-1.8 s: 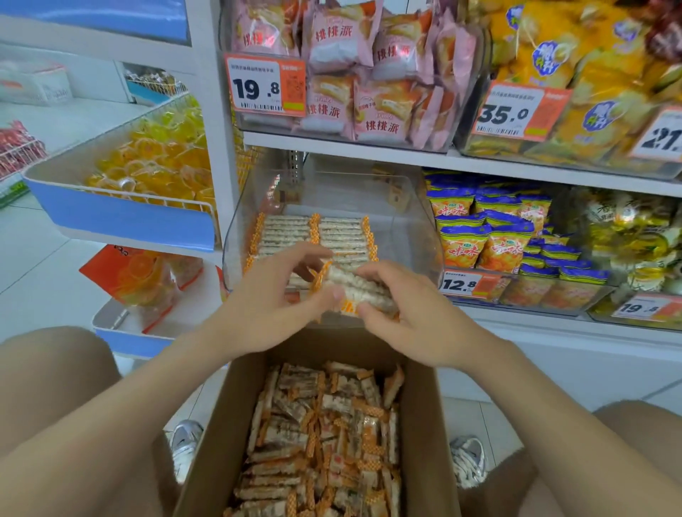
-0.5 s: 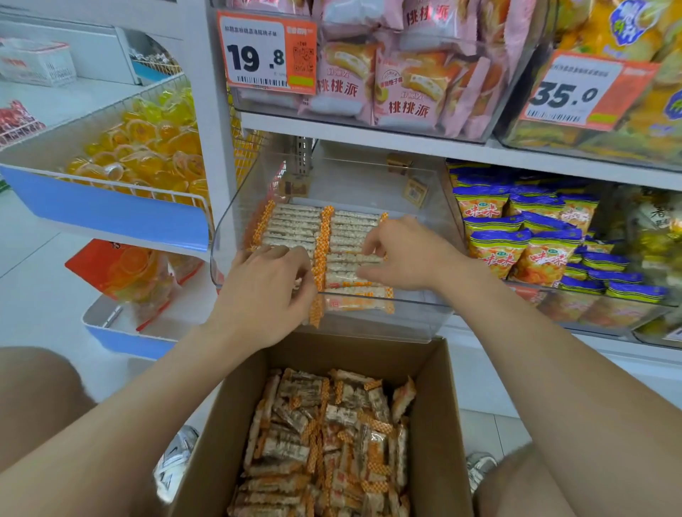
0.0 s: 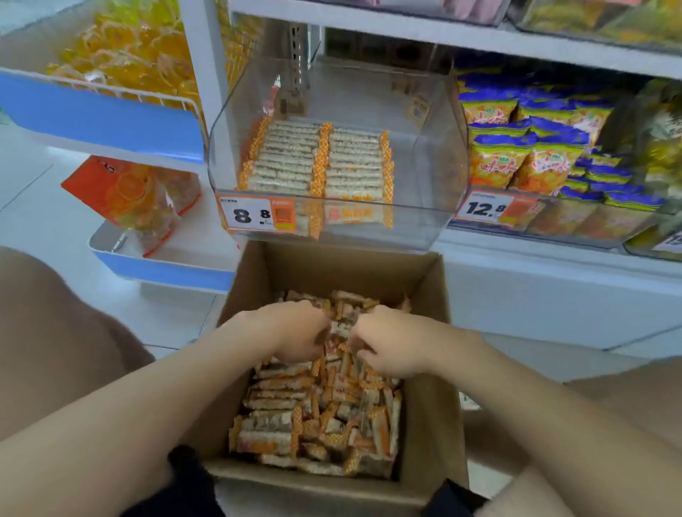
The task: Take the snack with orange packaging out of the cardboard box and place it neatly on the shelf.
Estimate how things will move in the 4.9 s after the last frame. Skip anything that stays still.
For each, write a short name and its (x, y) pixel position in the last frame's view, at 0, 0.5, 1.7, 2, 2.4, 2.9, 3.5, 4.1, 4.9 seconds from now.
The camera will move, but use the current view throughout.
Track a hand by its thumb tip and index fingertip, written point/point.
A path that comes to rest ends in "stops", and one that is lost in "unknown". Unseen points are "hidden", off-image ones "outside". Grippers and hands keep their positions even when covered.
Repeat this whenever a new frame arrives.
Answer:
pair of orange-and-white snack bars: hidden hidden (347, 322) (352, 324) (379, 197) (367, 200) (361, 219) (355, 218) (359, 227)
left hand: (323, 345)/(321, 342) (309, 372)/(318, 369) (324, 343)/(332, 315) (342, 316)/(348, 301) (324, 155)/(330, 145) (327, 151)/(341, 154) (321, 174)/(341, 186) (325, 168)/(341, 185) (329, 340)/(334, 347)
right hand: (360, 346)/(364, 355) (363, 361)/(356, 349) (357, 332)/(358, 310) (355, 332)/(358, 318) (400, 208)/(388, 183) (379, 192)/(364, 183) (375, 223)/(368, 200) (370, 227)/(378, 196) (374, 328)/(386, 346)

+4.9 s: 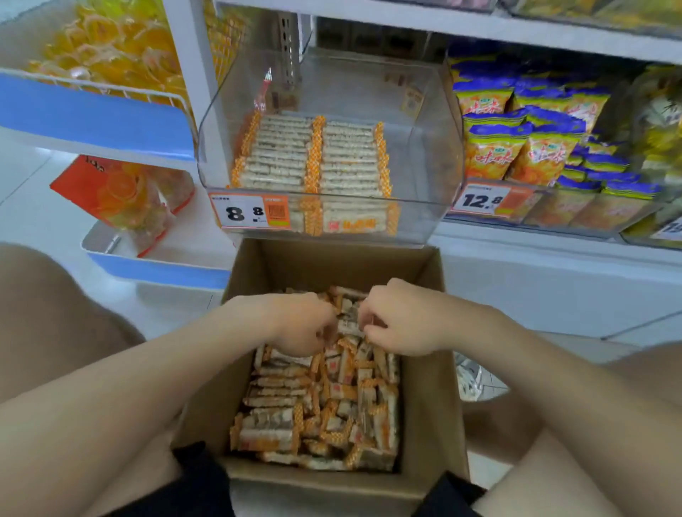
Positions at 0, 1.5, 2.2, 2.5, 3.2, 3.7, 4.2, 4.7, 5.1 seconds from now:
orange-and-white snack bar: hidden (375, 401) (362, 276) (347, 275) (385, 179) (383, 194) (366, 202) (381, 160) (381, 184)
orange-and-white snack bar: hidden hidden (320, 303) (334, 288) (380, 188) (377, 213) (360, 223) (367, 220) (369, 222)
left hand: (327, 336)/(332, 344) (343, 364)/(349, 370) (305, 309)/(339, 235) (314, 283)/(348, 242) (307, 207)/(322, 204) (330, 218)/(341, 174) (320, 217)/(320, 185) (350, 220)/(361, 191) (351, 211)/(364, 209)
right hand: (371, 324)/(385, 341) (404, 391)/(385, 379) (375, 295)/(396, 288) (364, 290)/(353, 273) (396, 178)/(388, 165) (397, 187)/(383, 186) (365, 195)/(353, 180) (382, 178)/(384, 140) (378, 206)/(382, 166)

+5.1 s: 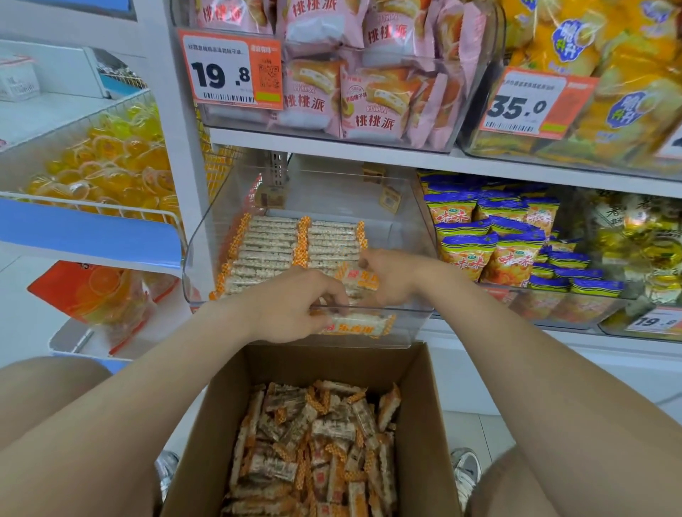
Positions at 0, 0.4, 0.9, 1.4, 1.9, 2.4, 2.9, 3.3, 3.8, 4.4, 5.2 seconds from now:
orange-and-white snack bar: (364, 278) (364, 278) (366, 252) (393, 246) (385, 246) (378, 246) (372, 247) (377, 255) stops
left hand: (335, 318)/(348, 316) (334, 317)/(343, 316) (342, 324)/(344, 304) (374, 341)/(389, 302) (355, 287)/(344, 263) (341, 291)/(334, 263) (330, 286)/(319, 269) (321, 286)/(316, 274) (311, 433)/(312, 431) (307, 443)/(316, 399) (320, 428)/(329, 416)
right hand: (362, 306)/(364, 265) (367, 303)/(359, 251) (359, 258)/(366, 234) (390, 260)/(389, 248) (394, 258)/(386, 245) (360, 256)/(357, 251) (367, 268)/(378, 254) (368, 285)/(372, 298) (362, 420)/(358, 430) (351, 451)/(354, 417) (346, 423)/(345, 415)

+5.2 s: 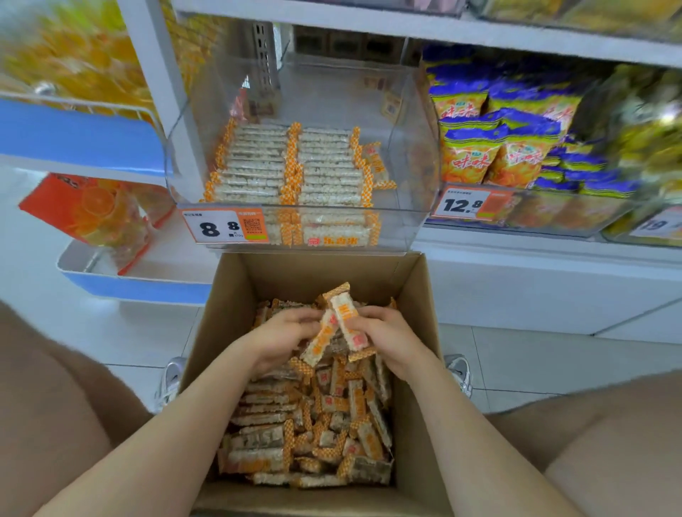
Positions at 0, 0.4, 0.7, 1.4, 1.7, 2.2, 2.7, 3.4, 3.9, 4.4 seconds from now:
orange-and-white snack bar: (319, 341) (329, 333) (345, 311) (383, 163) (400, 121) (448, 106) (415, 112) (384, 136) (392, 144) (391, 150)
orange-and-white snack bar: (350, 322) (370, 293) (365, 291) (391, 155) (407, 115) (433, 100) (398, 113) (374, 136) (379, 141) hidden
left hand: (320, 329)/(329, 320) (327, 326)/(337, 297) (331, 308)/(351, 261) (384, 131)/(367, 115) (382, 97)/(392, 114) (382, 175)/(390, 179) (375, 159)/(371, 173) (365, 169)/(376, 148) (385, 176)/(398, 157) (385, 169)/(386, 145)
right hand: (344, 323)/(343, 318) (366, 304)/(381, 260) (372, 285)/(379, 282) (396, 186)/(414, 144) (415, 133)/(426, 98) (437, 127)/(455, 101) (403, 137)/(414, 108) (376, 173)/(385, 150) (445, 140)/(447, 106) (446, 141)/(437, 123)

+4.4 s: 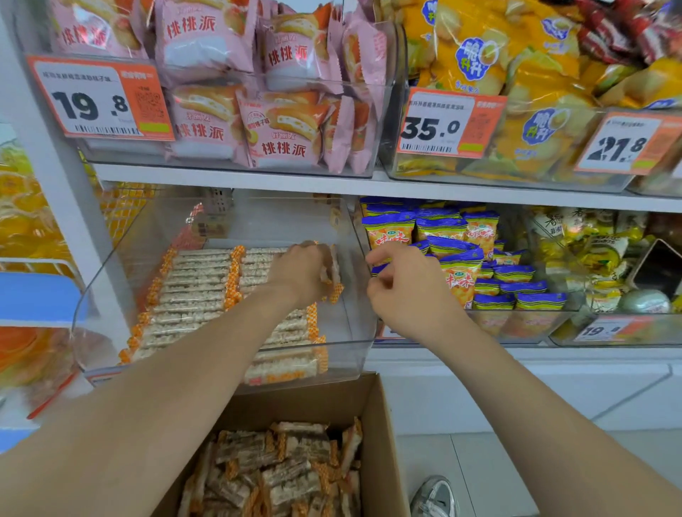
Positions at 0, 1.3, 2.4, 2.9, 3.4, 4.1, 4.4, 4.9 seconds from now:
orange-and-white snack bar: hidden hidden outside (273, 505) (283, 454) (326, 280) (343, 302) (352, 335)
orange-and-white snack bar: hidden hidden (309, 515) (291, 445) (294, 439) (309, 274) (330, 298) (339, 340)
left hand: (330, 290)/(329, 267) outside outside/(253, 508) (267, 512)/(264, 489) (301, 470)/(300, 429) (335, 284)/(319, 288) (348, 305)/(322, 292) (350, 311)/(328, 307)
right hand: (377, 277)/(367, 260) outside/(339, 490) (293, 476)/(295, 480) (321, 447)/(318, 436) (294, 489)/(315, 464) (312, 334)/(329, 280) (392, 256)/(381, 257) (388, 282)/(386, 291)

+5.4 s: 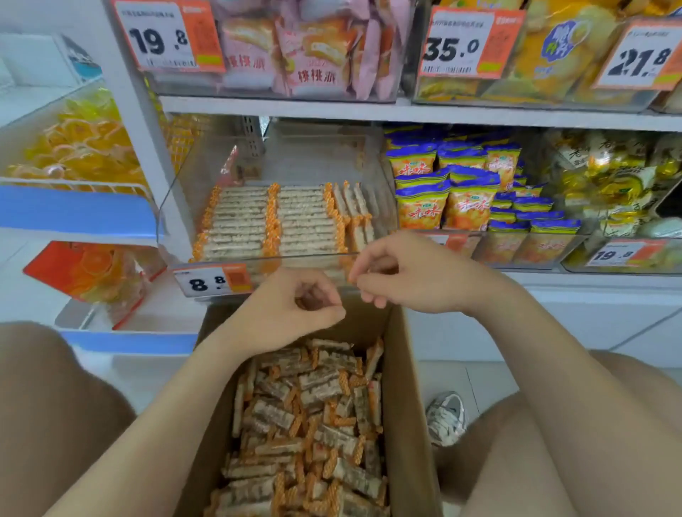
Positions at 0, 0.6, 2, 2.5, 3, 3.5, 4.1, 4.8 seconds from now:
orange-and-white snack bar: hidden hidden (294, 375) (267, 326) (290, 231) (299, 231) (291, 236) (289, 217)
orange-and-white snack bar: hidden hidden (322, 348) (307, 321) (357, 220) (351, 232) hidden hidden
left hand: (344, 310)/(340, 309) (291, 448)/(298, 438) (289, 397)/(295, 332) (274, 345)/(280, 269) (295, 246)/(287, 217) (300, 240)/(285, 218) (296, 242)/(278, 224) (244, 237)/(224, 191)
right hand: (360, 279)/(354, 284) (342, 441)/(332, 439) (343, 344)/(344, 337) (315, 326)/(314, 300) (366, 196)/(377, 169) (353, 220)/(364, 211) (361, 250)/(354, 255) (291, 225)/(296, 209)

